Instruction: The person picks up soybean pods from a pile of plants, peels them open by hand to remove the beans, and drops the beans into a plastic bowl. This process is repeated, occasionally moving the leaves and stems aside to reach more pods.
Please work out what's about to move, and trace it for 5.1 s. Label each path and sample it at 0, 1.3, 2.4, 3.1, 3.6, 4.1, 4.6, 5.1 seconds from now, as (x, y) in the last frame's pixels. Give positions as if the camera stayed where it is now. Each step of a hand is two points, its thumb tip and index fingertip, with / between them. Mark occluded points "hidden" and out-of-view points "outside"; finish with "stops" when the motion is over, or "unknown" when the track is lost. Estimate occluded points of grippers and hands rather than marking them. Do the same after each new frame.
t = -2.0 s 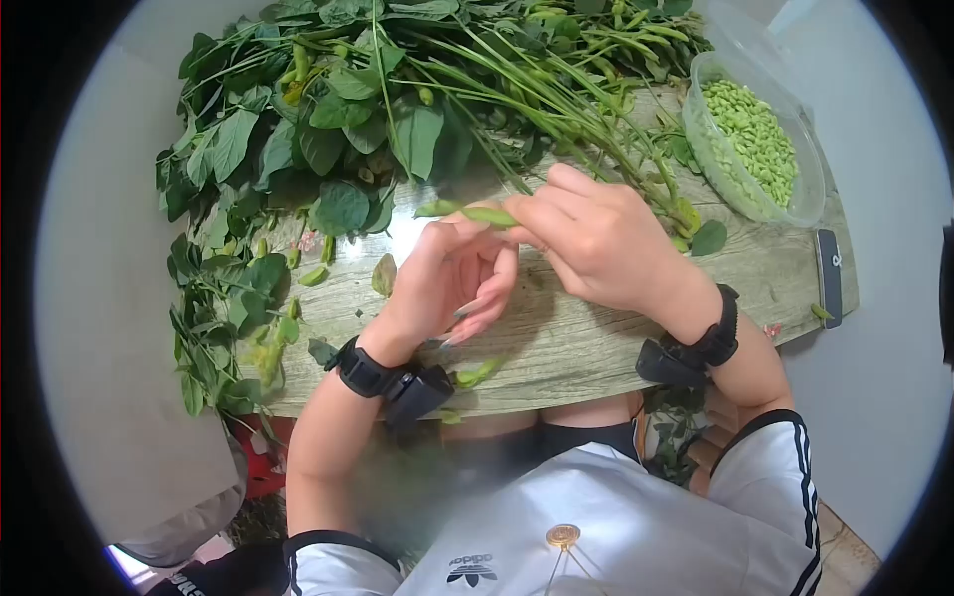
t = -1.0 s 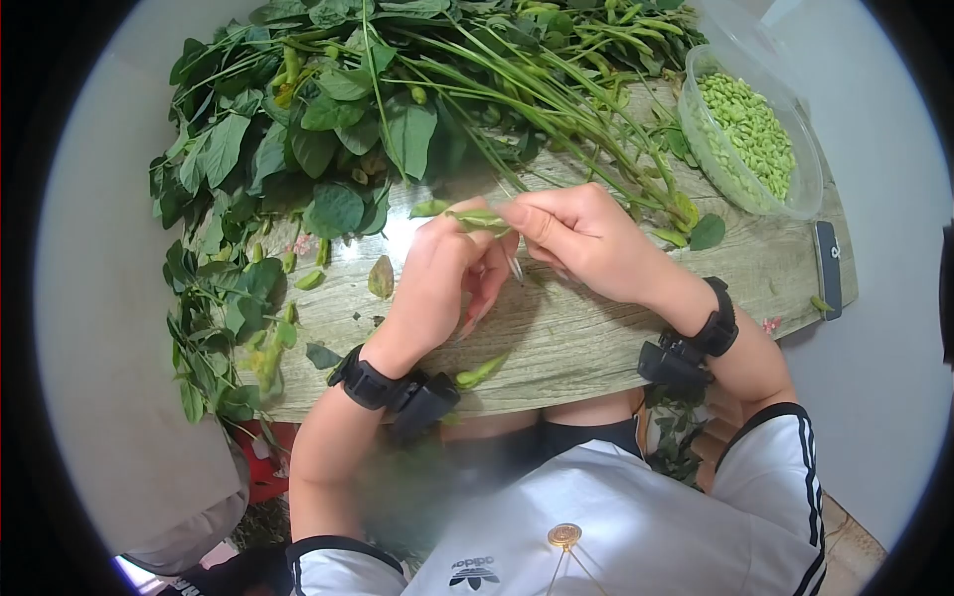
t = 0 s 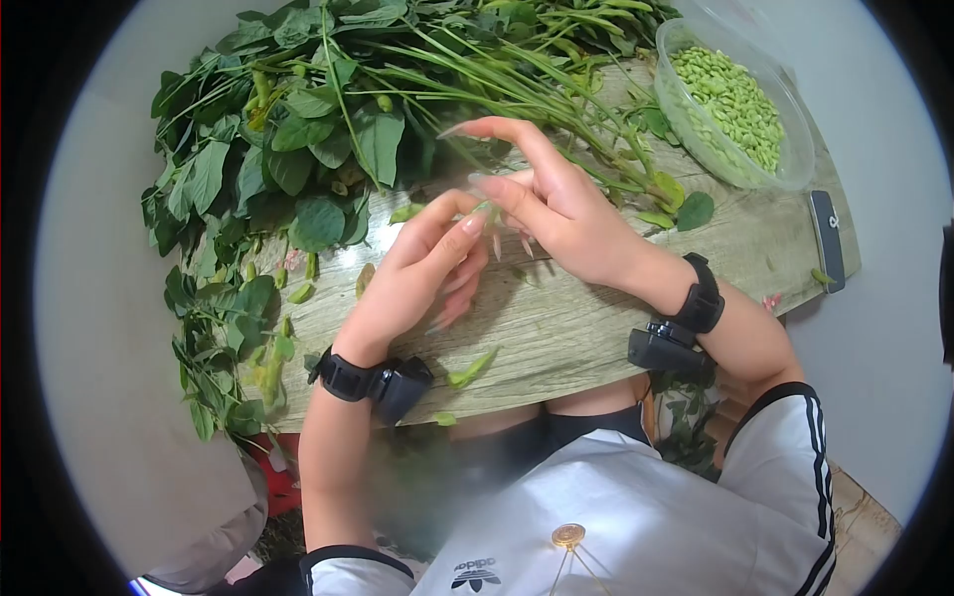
long green soybean pod: (486, 210) (561, 205) (584, 186) (544, 184) (513, 183) (491, 253) (484, 200) (496, 262)
left hand: (480, 214)/(492, 228) outside/(522, 38) (439, 173)/(413, 183) (851, 125)/(739, 24) (495, 174)/(520, 208) (488, 229)/(508, 283) (475, 215)/(480, 254) (491, 237)/(496, 269)
right hand: (487, 190)/(473, 143) (582, 174)/(572, 136) (612, 149)/(596, 130) (603, 153)/(594, 120) (527, 154)/(511, 92) (503, 206)/(488, 121) (479, 222)/(517, 194) (489, 232)/(512, 233)

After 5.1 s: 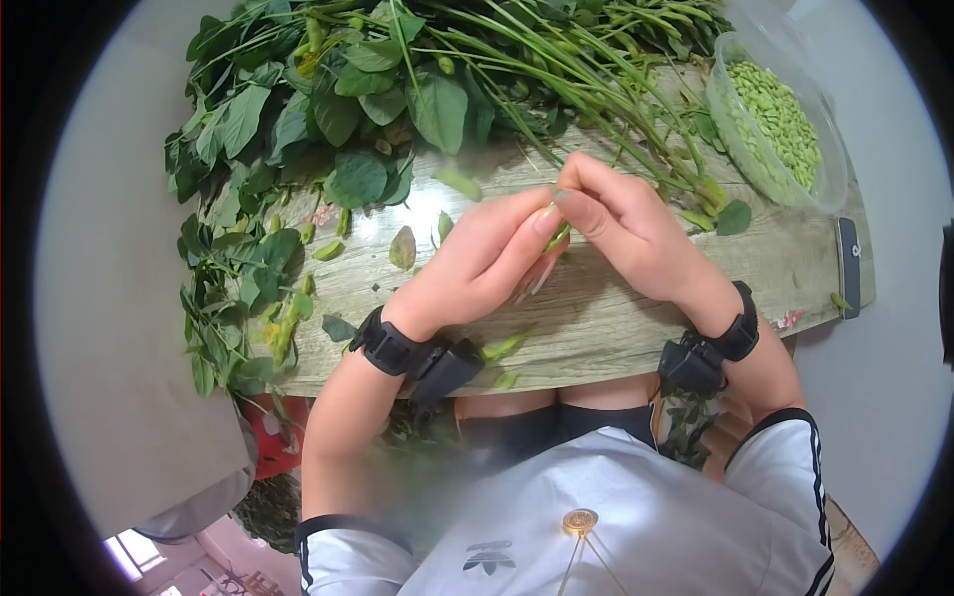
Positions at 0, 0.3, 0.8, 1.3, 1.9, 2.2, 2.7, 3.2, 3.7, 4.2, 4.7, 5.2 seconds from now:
long green soybean pod: (556, 235) (556, 217) (563, 193) (562, 197) (564, 233) (550, 218) (568, 197) (554, 178) (556, 199) (557, 223) (558, 209) (569, 211)
left hand: (557, 209)/(552, 244) (537, 202)/(563, 238) (551, 200)/(562, 221) (562, 205)/(564, 223) (561, 216)/(578, 230) (535, 204)/(535, 244) (571, 202)/(579, 234) (536, 176)/(547, 223) (548, 197)/(555, 239) (548, 222)/(542, 264) (550, 210)/(544, 236) (557, 224)/(547, 220)
right hand: (556, 204)/(572, 210) (569, 168)/(577, 199) (574, 167)/(569, 196) (581, 155)/(606, 162) (574, 192)/(556, 214) (594, 144)/(566, 194) (572, 168)/(540, 169) (574, 162)/(577, 157) (540, 210)/(561, 205) (563, 185)/(552, 240) (568, 174)/(534, 218) (567, 176)/(542, 208)

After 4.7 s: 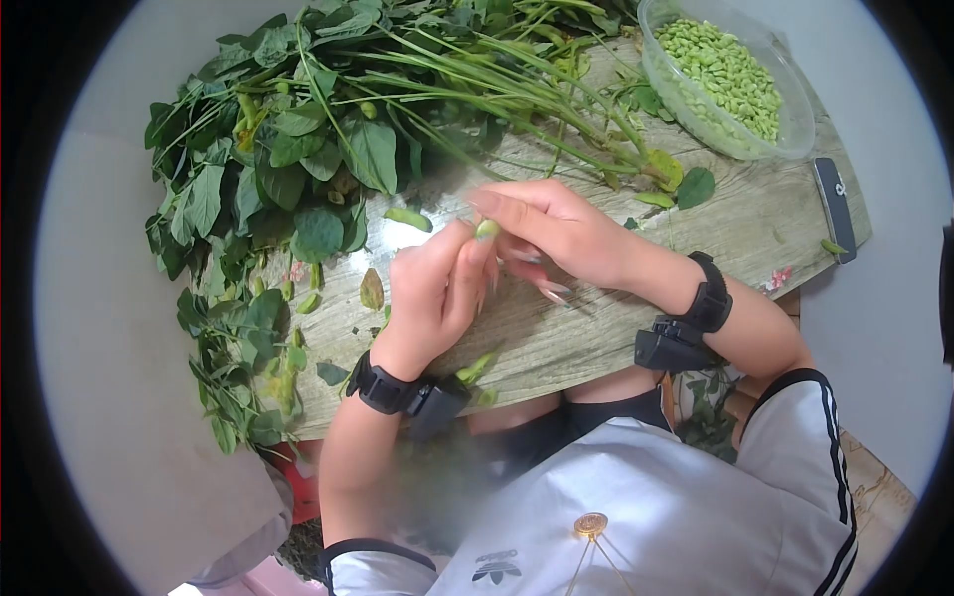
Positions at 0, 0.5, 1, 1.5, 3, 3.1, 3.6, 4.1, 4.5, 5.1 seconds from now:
bunch of leafy soybean stems: (447, 76) (447, 76) (447, 76) (447, 76) (447, 76) (447, 76) (447, 76) (447, 76) (447, 76) (471, 72)
left hand: (474, 236)/(483, 258) (497, 242)/(485, 241) (471, 227)/(468, 231) (467, 230)/(460, 239) (462, 247)/(461, 272) (466, 259)/(459, 273) (571, 345)/(584, 276) (326, 539)/(314, 517) (311, 235)/(309, 165) (442, 91)/(479, 35)
right hand: (483, 197)/(468, 244) (485, 197)/(476, 231) (485, 212)/(483, 241) (491, 224)/(485, 256) (785, 31)/(759, 5) (782, 39)/(755, 17) (750, 31)/(717, 2) (738, 22)/outside (708, 13)/outside (638, 34)/outside

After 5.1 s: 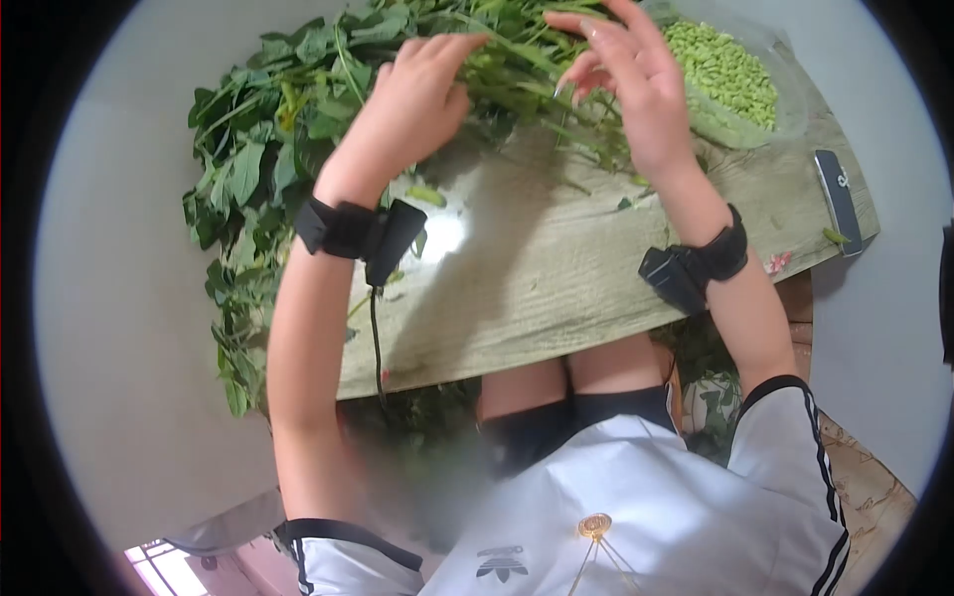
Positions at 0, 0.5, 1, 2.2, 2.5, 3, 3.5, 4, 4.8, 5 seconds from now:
green soybean pod: hidden hidden hidden hidden hidden hidden (453, 130) (457, 169) stops
bunch of leafy soybean stems: (484, 72) (469, 74) (469, 38) (423, 54) (419, 37) (428, 47) (426, 61) stops
left hand: (455, 83)/(484, 36) (435, 112)/(460, 92) (347, 143)/(377, 127) (298, 157)/(315, 146) (352, 123)/(361, 71) (370, 124)/(370, 71) (456, 159)/(461, 159) (431, 161)/(446, 203) (439, 181)/(471, 196) (436, 180)/(460, 194)
right hand: (601, 24)/outside (573, 64)/(566, 35) (538, 94)/(524, 64) (407, 102)/(431, 88) (406, 96)/(412, 87) (402, 155)/(443, 154) (464, 117)/(456, 106) (472, 185)/(458, 159) (476, 194)/(467, 166) (475, 194)/(464, 164)

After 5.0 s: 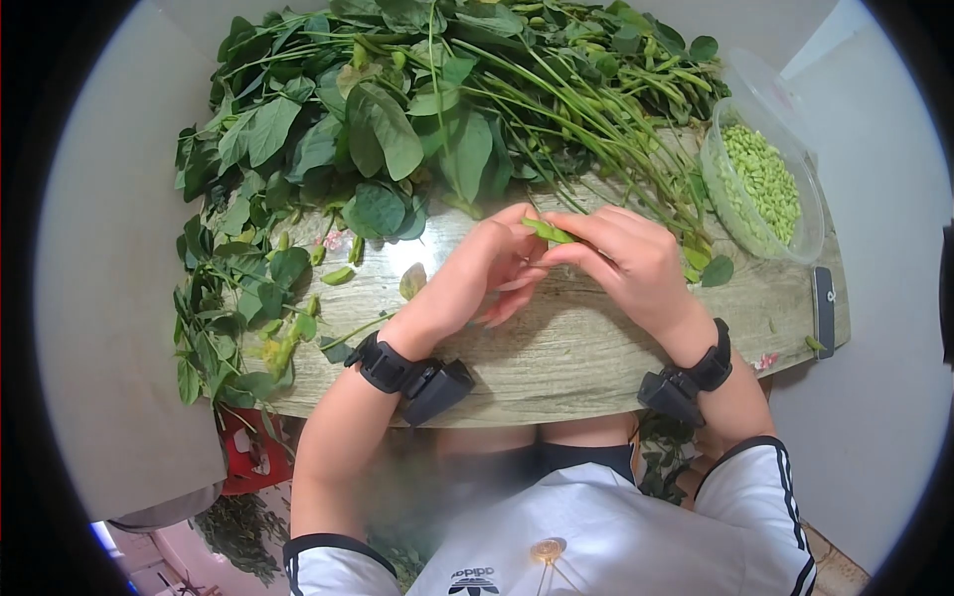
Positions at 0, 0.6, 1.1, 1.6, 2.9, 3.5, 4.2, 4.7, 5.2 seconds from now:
green soybean pod: (549, 231) (543, 232) (543, 232) (538, 239) (531, 233) (545, 236) (555, 231) (677, 142) hidden
left hand: (523, 228)/(538, 248) (530, 236)/(539, 251) (532, 231)/(536, 257) (528, 234)/(532, 257) (531, 240)/(533, 256) (547, 238)/(555, 246) (541, 230)/(537, 262) (685, 163)/(672, 147) (384, 27)/outside
right hand: (557, 255)/(558, 222) (557, 260)/(555, 227) (554, 260)/(552, 228) (551, 265)/(553, 237) (547, 249)/(543, 249) (564, 226)/(556, 249) (571, 217)/(556, 218) (597, 194)/(574, 230) (845, 255)/(820, 257)

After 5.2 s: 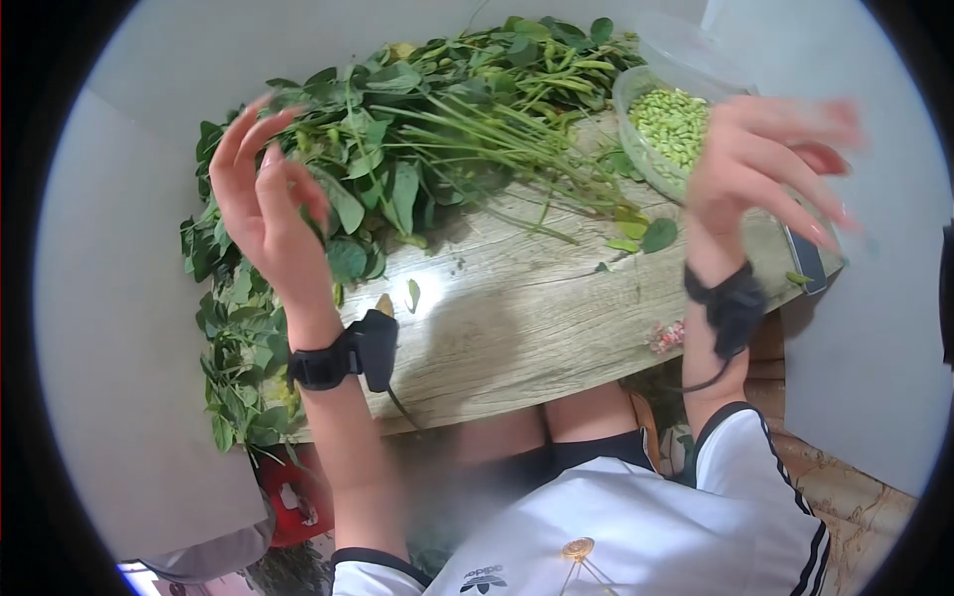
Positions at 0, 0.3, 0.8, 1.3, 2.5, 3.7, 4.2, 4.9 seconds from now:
short green soybean pod: hidden hidden hidden hidden hidden (447, 174) (481, 198) (470, 219)
bunch of leafy soybean stems: (440, 122) (440, 122) (440, 122) (440, 122) (481, 134) (414, 136) stops
left hand: (274, 149)/(260, 109) (368, 200)/(366, 174) (381, 223)/(402, 211) (380, 217)/(399, 211) (448, 168)/(458, 107) (437, 183)/(468, 219) (449, 201)/(475, 249) (453, 221)/(483, 237)
right hand: (687, 159)/(652, 173) (528, 106)/(507, 152) (443, 250)/(444, 237) (436, 289)/(412, 272) (494, 123)/(474, 107) (463, 184)/(441, 157) (490, 209)/(457, 155) (482, 231)/(488, 215)

